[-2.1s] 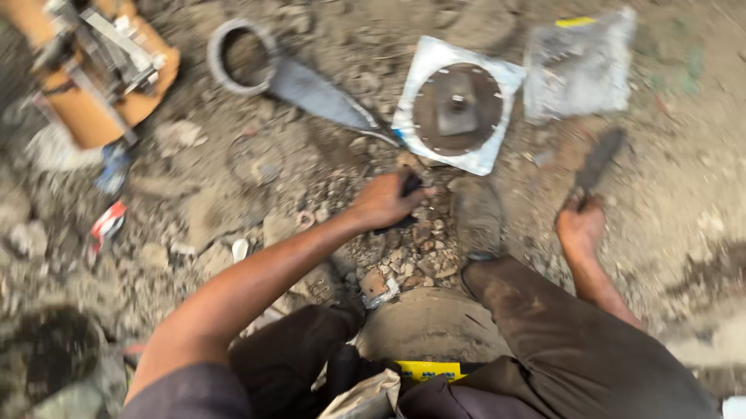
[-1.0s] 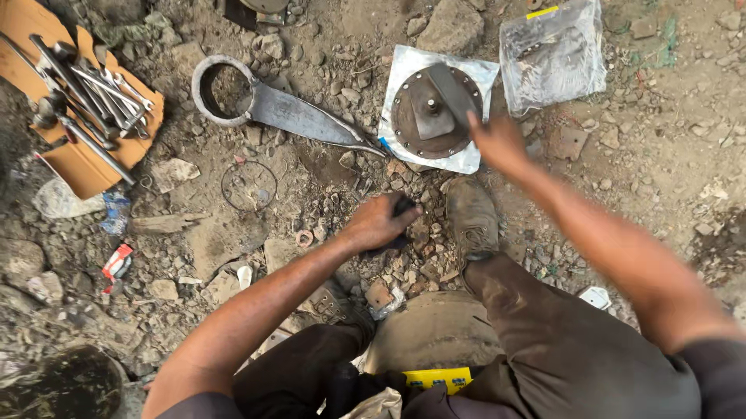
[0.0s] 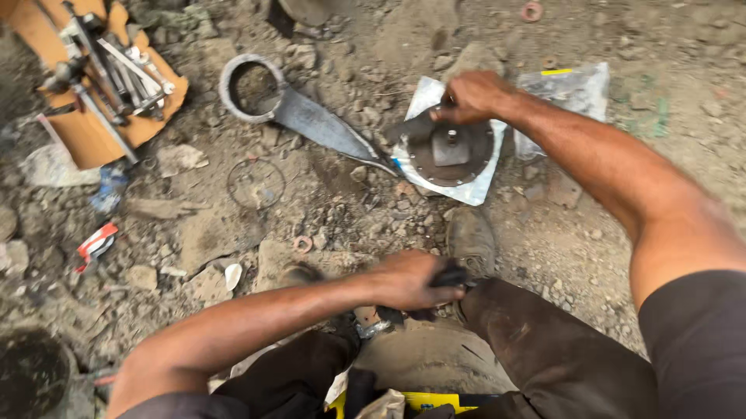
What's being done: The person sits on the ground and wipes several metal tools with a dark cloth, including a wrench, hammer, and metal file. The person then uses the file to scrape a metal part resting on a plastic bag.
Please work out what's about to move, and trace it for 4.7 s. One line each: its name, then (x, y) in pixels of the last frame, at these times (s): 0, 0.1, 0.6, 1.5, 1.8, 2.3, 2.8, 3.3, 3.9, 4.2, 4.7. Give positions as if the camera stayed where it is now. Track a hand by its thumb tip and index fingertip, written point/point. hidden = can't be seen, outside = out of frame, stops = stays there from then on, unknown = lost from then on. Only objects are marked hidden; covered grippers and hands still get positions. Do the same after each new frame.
black ribbed hand brush: (417, 126) (395, 56) (482, 125) (441, 147) (440, 130) (522, 132) (510, 178) (493, 113) (508, 126) (480, 169) (488, 97)
dark cloth: (443, 282) (444, 275) (412, 264) (415, 261) (406, 263) (405, 271) (398, 262) (398, 256) (394, 255) (389, 258) (391, 261)
left hand: (460, 289)/(447, 272) (457, 290)/(446, 273) (431, 274)/(416, 262) (431, 272)/(417, 259) (425, 272)/(409, 259) (425, 275)/(416, 258) (419, 265)/(401, 263) (417, 266)/(402, 261) (413, 260)/(400, 256) (411, 262)/(394, 259) (410, 263)/(393, 256)
right hand: (439, 110)/(449, 104) (432, 90)/(442, 93) (507, 136)/(517, 137) (461, 176)/(468, 184) (454, 162)/(456, 171) (535, 157)/(530, 177) (519, 195)/(519, 212) (500, 144)/(497, 169) (516, 152)/(513, 173) (502, 194)/(506, 204) (498, 117)/(505, 135)

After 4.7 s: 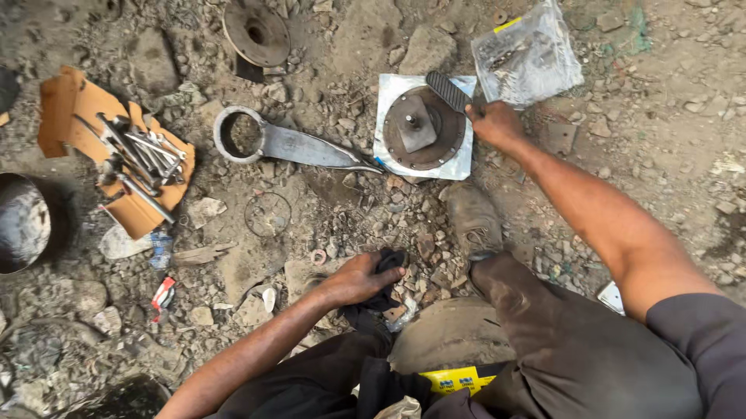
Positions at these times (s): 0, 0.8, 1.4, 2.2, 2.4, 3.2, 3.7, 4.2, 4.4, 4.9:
black ribbed hand brush: (451, 94) (445, 83) (437, 124) (443, 128) (462, 108) (452, 114) (489, 148) (481, 126) (482, 120) (502, 111)
dark cloth: (385, 275) (366, 316) (325, 323) (334, 319) (343, 308) (323, 351) (288, 316) (298, 320) (297, 318) (299, 309)
left hand: (401, 272)/(388, 269) (409, 289)/(410, 272) (369, 302)/(366, 291) (352, 317)/(354, 305) (354, 306)/(352, 304) (329, 329)/(337, 301) (360, 323)/(345, 309) (363, 313)/(363, 309) (363, 317)/(362, 312) (371, 308)/(366, 296)
right hand: (465, 111)/(480, 125) (469, 125)/(491, 117) (451, 160)/(465, 160) (455, 156)/(474, 139) (469, 154)/(485, 140) (462, 160)/(476, 151) (493, 183)/(510, 178) (498, 149)/(505, 164) (500, 141)/(510, 161) (515, 136)/(525, 145)

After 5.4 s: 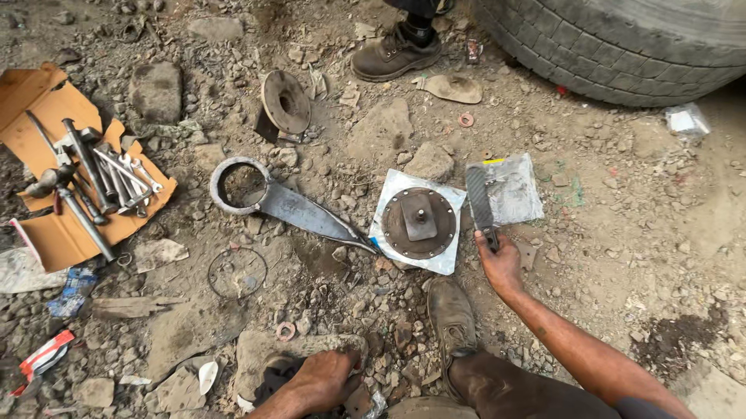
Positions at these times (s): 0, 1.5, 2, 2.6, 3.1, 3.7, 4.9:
black ribbed hand brush: (480, 204) (478, 212) (470, 233) (462, 259) (453, 217) (444, 213) (477, 239)
dark cloth: (280, 379) (313, 392) stops
round metal flange with rim holes and square block: (418, 222) (418, 222) (427, 239) (431, 256) (427, 263) (444, 258) (456, 283)
left hand: (358, 382)/(351, 372) (428, 278)/(415, 226) (425, 235)/(418, 215) (438, 280)/(443, 255) (432, 291)/(437, 270) (456, 290)/(458, 279) (381, 217)/(367, 204)
right hand: (479, 239)/(485, 248) (466, 244)/(469, 245) (457, 255)/(453, 259) (454, 288)/(445, 289) (451, 253)/(457, 250) (457, 245)/(462, 235) (479, 273)/(484, 263)

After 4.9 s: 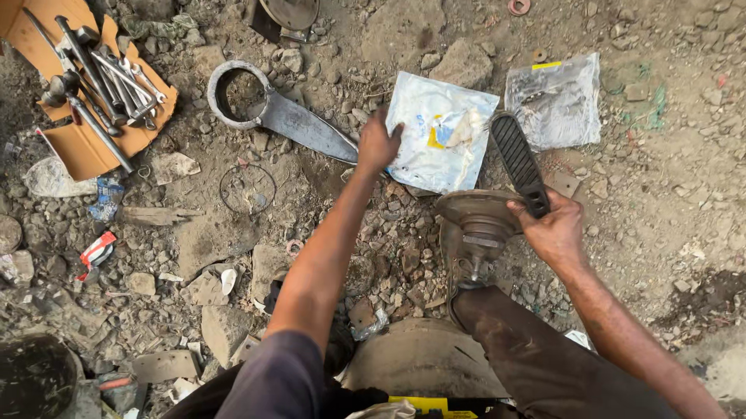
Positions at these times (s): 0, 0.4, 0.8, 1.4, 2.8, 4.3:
black ribbed hand brush: (520, 163) (527, 167) (527, 166) (525, 171) (527, 176) (465, 106)
round metal flange with rim holes and square block: (481, 216) (485, 219) (485, 218) (485, 221) (485, 225) (445, 161)
blue and white plastic bag: (438, 133) (449, 140) (440, 60) (438, 79) (432, 125) (444, 121)
left hand: (404, 128)/(387, 110) (412, 130)/(391, 120) (396, 75)/(396, 70) (389, 82)/(391, 78) (457, 179)/(457, 162) (415, 147)/(411, 147)
right hand: (513, 206)/(523, 194) (516, 212)/(523, 202) (515, 211)/(521, 201) (515, 215)/(521, 204) (516, 217)/(523, 208) (468, 152)/(474, 145)

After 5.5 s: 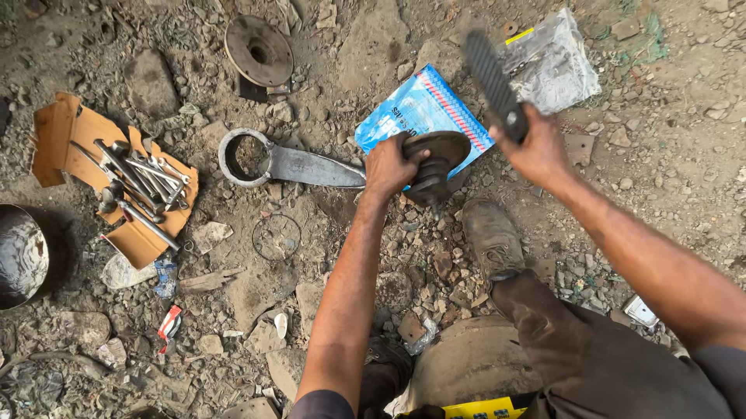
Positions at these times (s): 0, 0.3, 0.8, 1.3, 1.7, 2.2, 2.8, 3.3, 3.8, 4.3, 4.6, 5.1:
black ribbed hand brush: (495, 85) (448, 119) (474, 147) (464, 145) (463, 134) (472, 167) (472, 192) (436, 186) (468, 220) (518, 181) (523, 184) (508, 159)
round metal flange with rim holes and square block: (434, 157) (433, 162) (422, 153) (417, 156) (410, 160) (400, 157) (405, 159) (413, 159) (407, 159) (425, 141) (421, 141) (428, 140)
left hand: (430, 152)/(412, 141) (431, 153)/(414, 146) (423, 146)/(404, 142) (408, 131)/(394, 142) (381, 117)/(380, 131) (347, 122)/(370, 135) (353, 126)/(377, 136) (356, 122)/(384, 137) (391, 129)/(392, 135) (417, 108)/(411, 102) (418, 84)/(414, 85) (361, 161)/(357, 160)
right hand: (493, 135)/(507, 118) (460, 157)/(480, 132) (476, 163)/(479, 149) (472, 178)/(483, 145) (477, 172)/(481, 135) (506, 184)/(491, 161) (486, 213)/(478, 190) (456, 218)/(447, 191) (498, 239)/(484, 206) (531, 218)/(542, 209) (533, 218)/(542, 209) (520, 193)/(530, 186)

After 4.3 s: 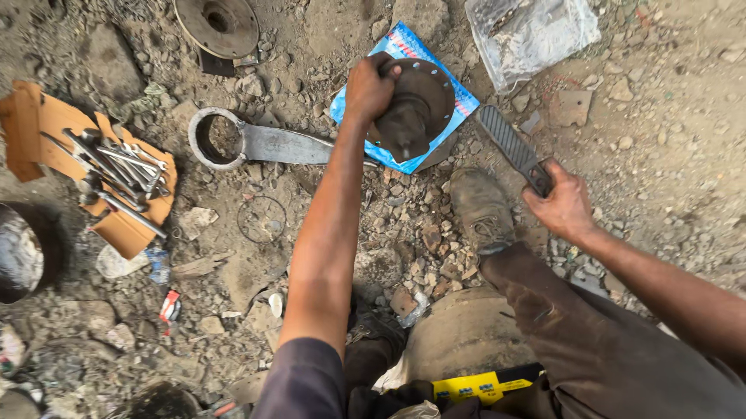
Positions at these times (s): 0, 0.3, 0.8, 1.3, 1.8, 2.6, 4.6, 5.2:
black ribbed hand brush: (513, 149) (517, 151) (501, 125) (414, 83) (433, 115) (436, 133) (493, 48) (457, 111)
dark cloth: hidden hidden (325, 310) (342, 319) (352, 309) (364, 302) stops
metal disc with rectangular plate: (217, 20) (217, 20) (217, 20) hidden hidden hidden (252, 137) (233, 183)
left hand: (397, 69)/(391, 63) (396, 41)/(393, 42) (335, 138)/(332, 136) (358, 325)/(331, 297) (350, 333)/(344, 330) (357, 297)/(339, 293) (238, 139)/(234, 141) (291, 188)/(278, 196)
right hand: (526, 189)/(538, 178) (528, 190)/(538, 179) (514, 164)/(525, 155) (434, 141)/(447, 124) (441, 168)/(456, 161) (462, 172)/(471, 166) (505, 110)/(515, 110) (472, 162)/(480, 157)

